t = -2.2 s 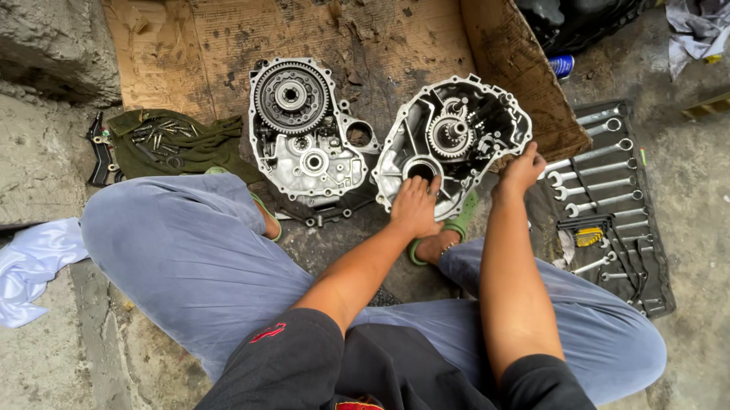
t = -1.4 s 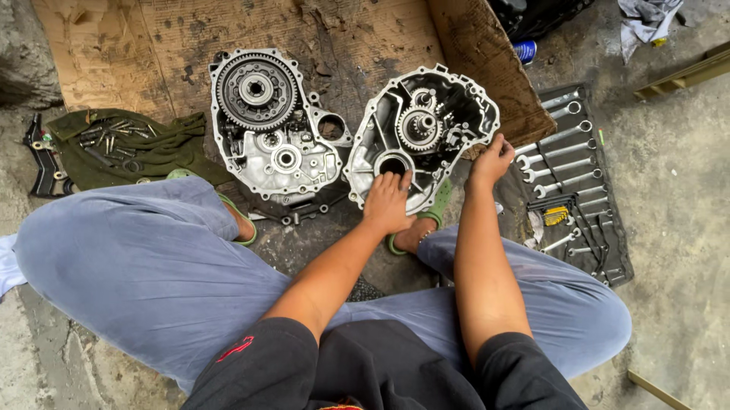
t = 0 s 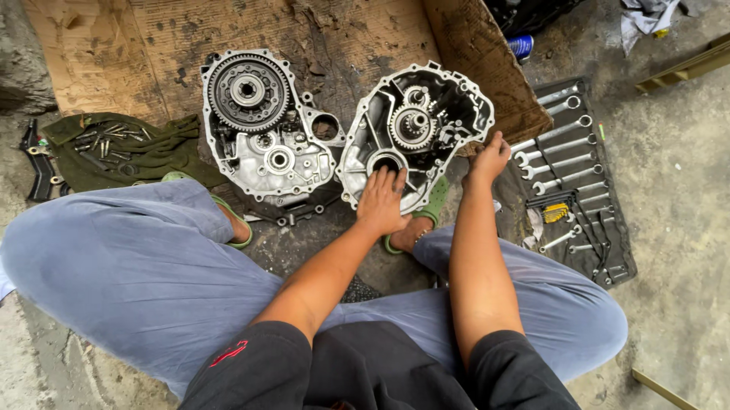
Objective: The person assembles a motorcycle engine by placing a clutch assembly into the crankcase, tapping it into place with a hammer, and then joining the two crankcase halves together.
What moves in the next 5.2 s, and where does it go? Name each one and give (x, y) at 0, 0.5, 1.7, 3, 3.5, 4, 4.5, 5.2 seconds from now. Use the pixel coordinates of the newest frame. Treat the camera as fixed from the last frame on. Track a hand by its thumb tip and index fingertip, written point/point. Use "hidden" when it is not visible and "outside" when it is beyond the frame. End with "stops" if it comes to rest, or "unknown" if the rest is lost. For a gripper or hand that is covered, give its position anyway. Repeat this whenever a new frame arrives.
crankcase half with gear shafts: (413, 137) (409, 137) (399, 129) (404, 124) (421, 103) (419, 111) stops
left hand: (410, 216)/(402, 166) (408, 218)/(401, 166) (381, 209)/(389, 148) (440, 207)/(417, 149) (450, 197)/(452, 135) (441, 208)/(449, 156) (393, 26)/(385, 48) (393, 11)/(403, 36)
right hand: (505, 127)/(498, 132) (504, 132)/(496, 136) (466, 125)/(476, 124) (486, 54)/(454, 55) (489, 35)/(467, 45) (482, 124)/(476, 142) (475, 139)/(466, 159) (474, 126)/(470, 140)

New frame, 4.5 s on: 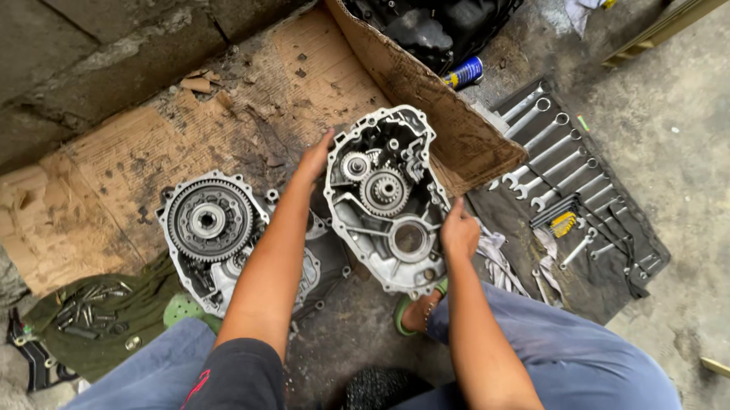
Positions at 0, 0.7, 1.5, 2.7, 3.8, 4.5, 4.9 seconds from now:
crankcase half with gear shafts: (386, 199) (385, 198) (379, 162) (378, 157) (388, 152) stops
left hand: (336, 124)/(337, 139) (332, 105)/(352, 119) (335, 80)/(355, 93) (347, 71)/(325, 90) (236, 155)/(213, 151) outside outside
right hand: (460, 203)/(458, 219) (455, 187)/(455, 197) (449, 141)/(450, 152) (438, 128)/(452, 147) (441, 137)/(451, 150) (324, 204)/(332, 189) (312, 236)/(330, 234)

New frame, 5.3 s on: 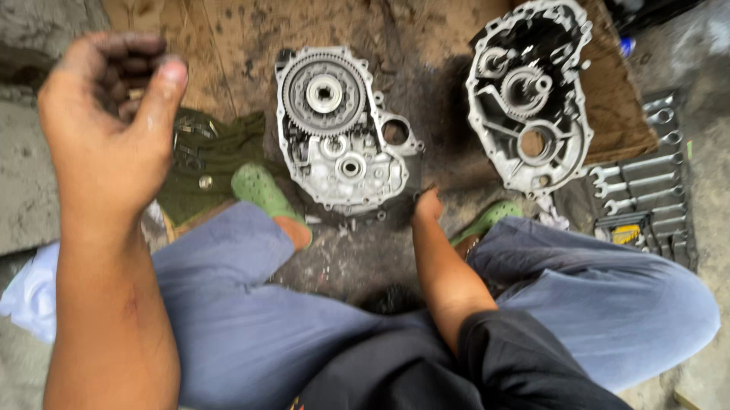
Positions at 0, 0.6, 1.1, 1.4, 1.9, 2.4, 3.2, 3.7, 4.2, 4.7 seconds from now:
crankcase half with bell housing: (344, 137) (344, 137) (344, 137) (343, 134) (342, 131) (299, 139) (269, 81) (309, 105) (329, 113) (337, 109)
large ring gear assembly (clutch): (323, 93) (323, 93) (323, 93) (323, 93) (323, 93) (308, 70) (358, 67) (382, 79) hidden hidden
left hand: (175, 64)/(151, 46) (226, 68)/(208, 54) (323, 169)/(341, 173) (335, 202)/(365, 211) (318, 199)/(356, 193) (254, 157)/(273, 166) (285, 57)/(260, 67) (282, 119)/(272, 116) (309, 135)/(298, 135) (299, 122)/(303, 139)
right hand: (435, 177)/(426, 191) (437, 176)/(430, 187) (421, 132)/(423, 138) (427, 127)/(430, 132) (391, 139)/(400, 140) (345, 155)/(365, 151) (323, 86)/(335, 68) (340, 101)/(376, 68) (367, 119)/(395, 91) (491, 108)/(471, 91)

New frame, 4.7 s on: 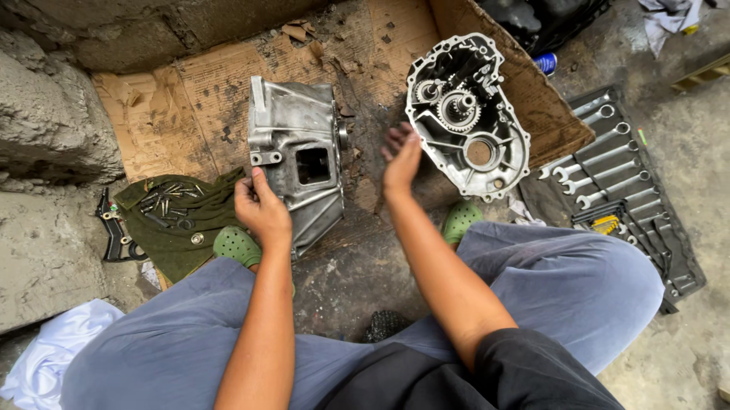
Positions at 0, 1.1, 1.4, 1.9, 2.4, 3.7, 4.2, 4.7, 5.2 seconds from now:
crankcase half with bell housing: (297, 157) (244, 116) (240, 119) (251, 105) (222, 150) (242, 142) (443, 74) outside outside
left hand: (256, 170)/(265, 185) (200, 78)/(205, 104) (167, 105)/(131, 111) (198, 53)/(190, 86) (166, 155)/(160, 155) (161, 133)/(165, 141) outside/(367, 16) outside outside
right hand: (421, 133)/(405, 123) (326, 55)/(317, 69) (308, 84)/(308, 92) (277, 135)/(292, 128) (317, 130)/(321, 131) (372, 169)/(376, 181) (521, 233)/(503, 232) (616, 193)/(595, 194) (536, 172)/(526, 178)

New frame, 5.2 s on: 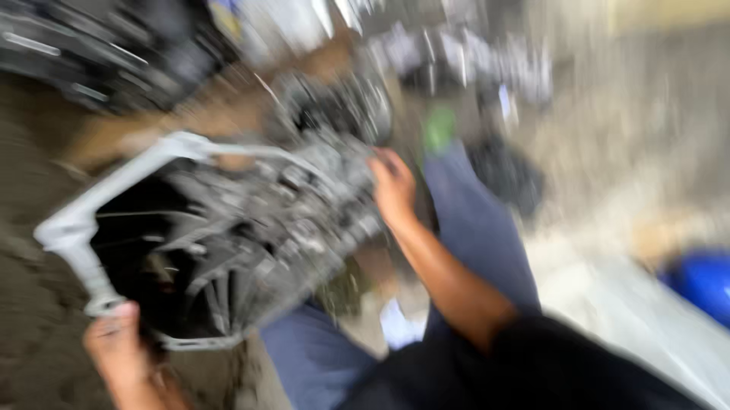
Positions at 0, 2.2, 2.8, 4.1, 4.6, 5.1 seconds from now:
crankcase half with gear shafts: (333, 108) (333, 108) (333, 108) (263, 129) (266, 138) (268, 146)
crankcase half with bell housing: (222, 239) (328, 281) (268, 298) (313, 275) (313, 255) (317, 268)
left hand: (136, 301)/(137, 293) (319, 335)/(280, 333) (309, 306)/(271, 312) (376, 256)/(351, 260) (385, 233)/(364, 234) (382, 267)/(360, 278)
right hand: (379, 154)/(378, 149) (405, 232)/(406, 218) (391, 143)/(392, 142) (184, 171)/(204, 157) unknown

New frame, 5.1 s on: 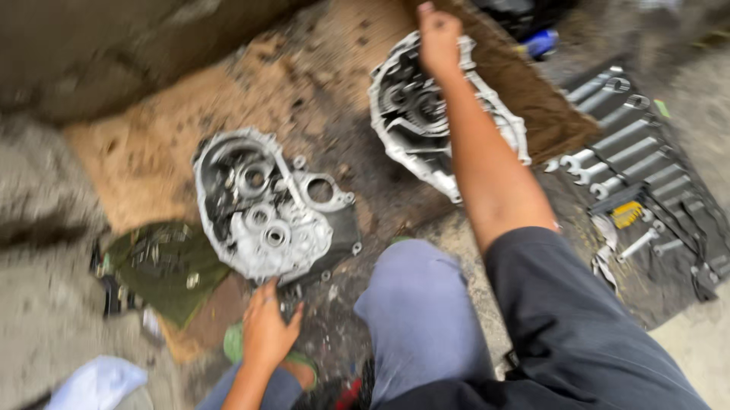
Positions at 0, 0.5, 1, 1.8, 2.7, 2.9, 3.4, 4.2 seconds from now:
large ring gear assembly (clutch): (585, 311) (585, 311) (590, 319) (575, 306) (550, 304) (542, 268) (525, 239) (474, 150)
left hand: (298, 307)/(272, 277) (250, 250)/(221, 232) (235, 224)/(218, 208) (179, 283)/(154, 281) (355, 209)/(337, 177) (488, 253)/(485, 185) (508, 252)/(516, 177) (469, 180)/(486, 121)

